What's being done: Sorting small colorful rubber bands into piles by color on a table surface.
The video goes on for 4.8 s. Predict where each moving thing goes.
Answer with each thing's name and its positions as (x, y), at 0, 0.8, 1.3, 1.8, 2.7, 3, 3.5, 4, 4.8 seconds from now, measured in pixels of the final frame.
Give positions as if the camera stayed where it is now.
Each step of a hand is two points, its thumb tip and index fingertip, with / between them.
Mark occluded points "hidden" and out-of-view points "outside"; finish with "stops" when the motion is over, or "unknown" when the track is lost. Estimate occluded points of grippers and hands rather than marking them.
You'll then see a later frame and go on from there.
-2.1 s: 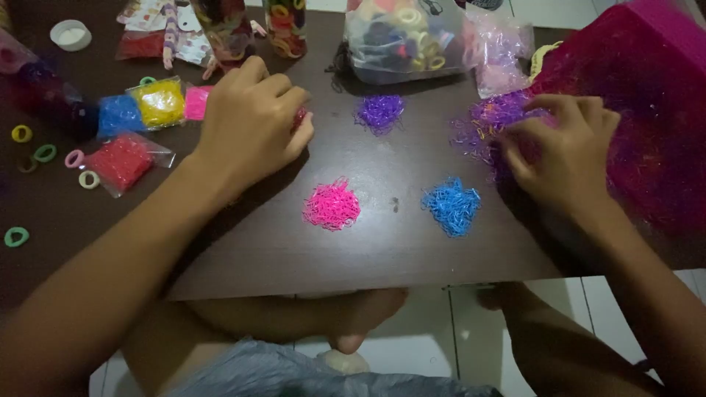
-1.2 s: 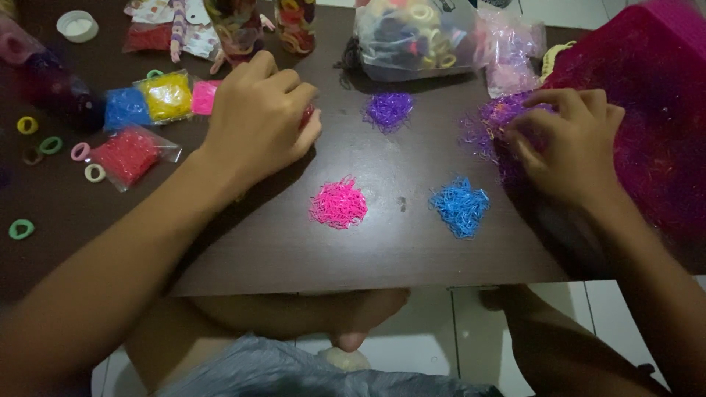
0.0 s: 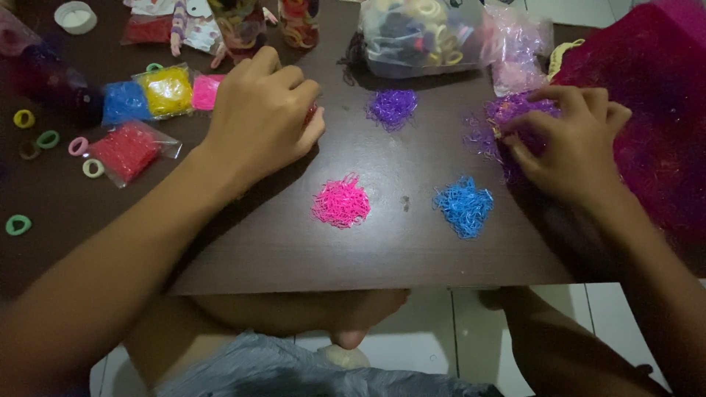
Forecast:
small blue rubber band: hidden hidden hidden (484, 128) (462, 170) hidden hidden hidden hidden
right hand: (507, 141)/(514, 134) (521, 130)/(527, 120) (499, 122)/(491, 123) (495, 122)/(497, 121) (493, 171)/(477, 157) (461, 202)/(470, 160) (444, 212)/(446, 185) (441, 223)/(431, 193) (486, 123)/(487, 117)

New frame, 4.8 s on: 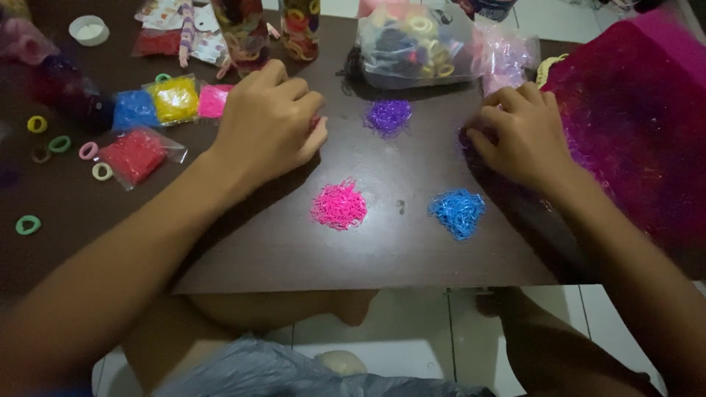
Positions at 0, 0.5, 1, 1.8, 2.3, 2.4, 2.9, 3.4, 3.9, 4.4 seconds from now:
small pink rubber band: (464, 131) (412, 177) (342, 193) hidden hidden hidden hidden hidden hidden hidden
left hand: (319, 113)/(310, 108) (339, 144)/(339, 134) (333, 145)/(334, 132) (361, 231)/(363, 203) (370, 205)/(365, 173) (369, 186)/(362, 161) (293, 72)/(278, 72) (311, 82)/(296, 82) (315, 88)/(300, 88) (319, 95)/(304, 97)
right hand: (476, 132)/(477, 126) (421, 169)/(425, 161) (352, 199)/(356, 196) outside outside (445, 328)/(443, 328) (530, 179)/(517, 160) (498, 165)/(498, 151) (484, 165)/(485, 158) (489, 162)/(494, 154)

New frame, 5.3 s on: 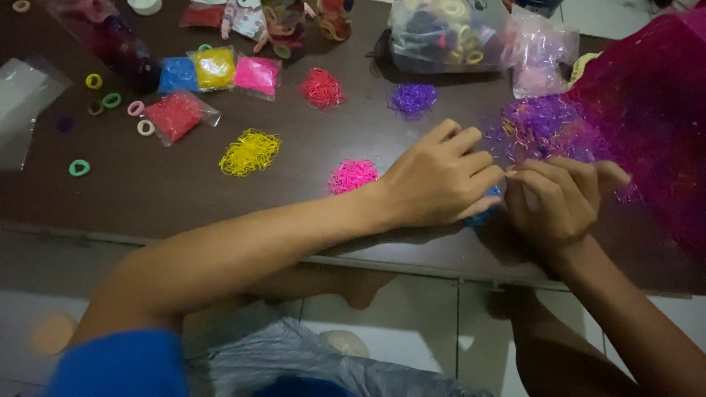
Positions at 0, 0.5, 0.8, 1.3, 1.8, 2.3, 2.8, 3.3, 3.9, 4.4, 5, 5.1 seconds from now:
small yellow rubber band: (506, 175) (451, 153) (254, 138) (236, 141) hidden hidden hidden hidden hidden hidden hidden hidden
left hand: (499, 192)/(486, 173) (436, 151)/(427, 154) (247, 145)/(248, 133) (229, 152)/(231, 138) (243, 158)/(233, 124) (251, 287)/(188, 278) (186, 269)/(162, 256) (219, 300)/(204, 299) (211, 302)/(202, 311) (200, 296)/(183, 308) stops
right hand: (515, 162)/(515, 172) (523, 153)/(517, 161) (539, 140)/(538, 134) (539, 149)/(530, 141) (541, 159)/(528, 143) (542, 161)/(530, 147) (517, 159)/(519, 150) (525, 149)/(525, 144) (520, 148)/(520, 140) (528, 145)/(532, 139) (525, 150)/(528, 138) (527, 152)/(526, 140)

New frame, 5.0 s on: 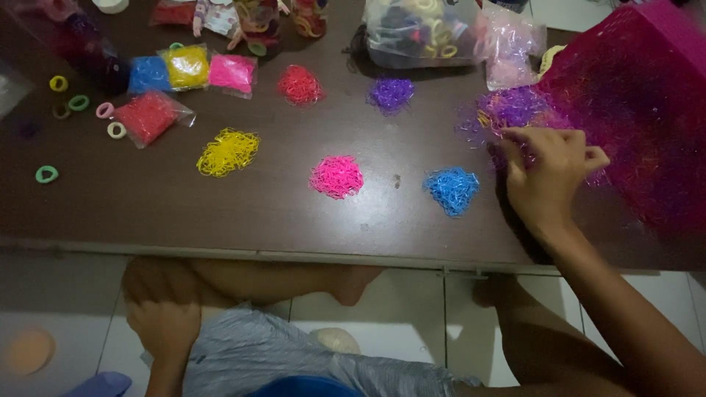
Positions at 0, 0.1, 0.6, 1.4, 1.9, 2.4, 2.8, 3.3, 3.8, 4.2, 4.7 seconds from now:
small red rubber band: hidden hidden hidden (505, 150) (489, 161) (490, 160) (495, 157) hidden hidden hidden hidden
left hand: (187, 300)/(167, 316) (187, 302)/(168, 316) (276, 344)/(272, 346) (498, 161)/(490, 142) (478, 152)/(474, 151) (477, 154)/(468, 155) (475, 156)/(471, 157) (334, 38)/(325, 46) (339, 62)/(338, 68) (444, 148)/(448, 140) (448, 151)/(446, 144)
right hand: (504, 141)/(506, 128) (505, 142)/(504, 130) (510, 143)/(503, 130) (498, 153)/(515, 142) (490, 153)/(494, 164) (489, 155)/(493, 167) (492, 154)/(494, 163) (496, 149)/(494, 153) (499, 147)/(498, 139) (498, 155)/(493, 142) (484, 156)/(484, 154)

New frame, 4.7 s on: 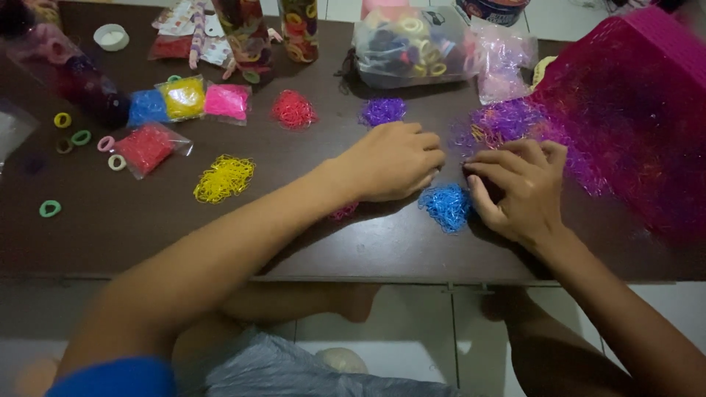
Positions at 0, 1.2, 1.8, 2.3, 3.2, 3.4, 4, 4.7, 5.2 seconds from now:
small purple rubber band: (441, 167) (394, 91) hidden hidden hidden hidden hidden hidden hidden
left hand: (435, 169)/(434, 162) (385, 86)/(382, 83) (425, 133)/(415, 125) (443, 181)/(442, 160) (422, 175)/(435, 164) stops
right hand: (472, 172)/(472, 170) (474, 181)/(469, 152) (523, 169)/(505, 157) (545, 164)/(521, 153) (512, 163)/(517, 158) (515, 169)/(514, 163) (491, 157)/(490, 152) (494, 161)/(492, 154) (486, 168)/(490, 152)

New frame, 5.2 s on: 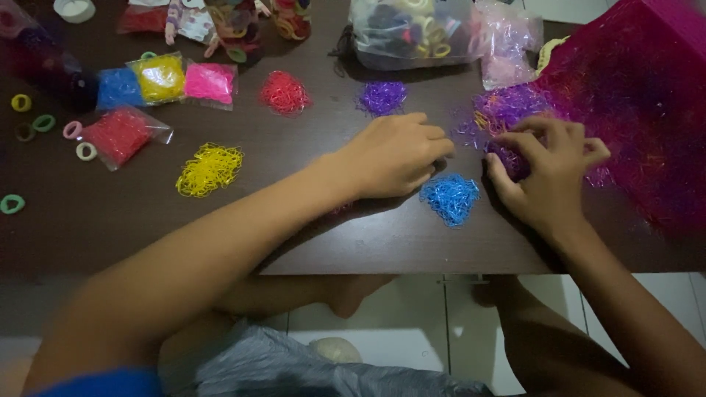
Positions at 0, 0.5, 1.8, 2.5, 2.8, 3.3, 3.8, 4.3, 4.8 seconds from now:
small purple rubber band: hidden hidden (476, 156) (455, 105) (438, 82) hidden hidden hidden hidden
small thin rubber band: hidden hidden hidden hidden hidden hidden (506, 159) (500, 154) (485, 179)
left hand: (430, 166)/(438, 153) (427, 164)/(435, 155) (463, 155)/(459, 155) (455, 93)/(449, 90) (435, 68)/(430, 68) (438, 65)/(431, 65) (439, 75)/(432, 75) (446, 141)/(450, 137) (483, 175)/(468, 174)
right hand: (493, 156)/(498, 139) (498, 147)/(501, 141) (519, 134)/(523, 131) (532, 137)/(528, 124) (527, 135)/(532, 124) (533, 159)/(522, 149) (516, 154)/(513, 153) (504, 151)/(502, 149) (490, 174)/(483, 180)

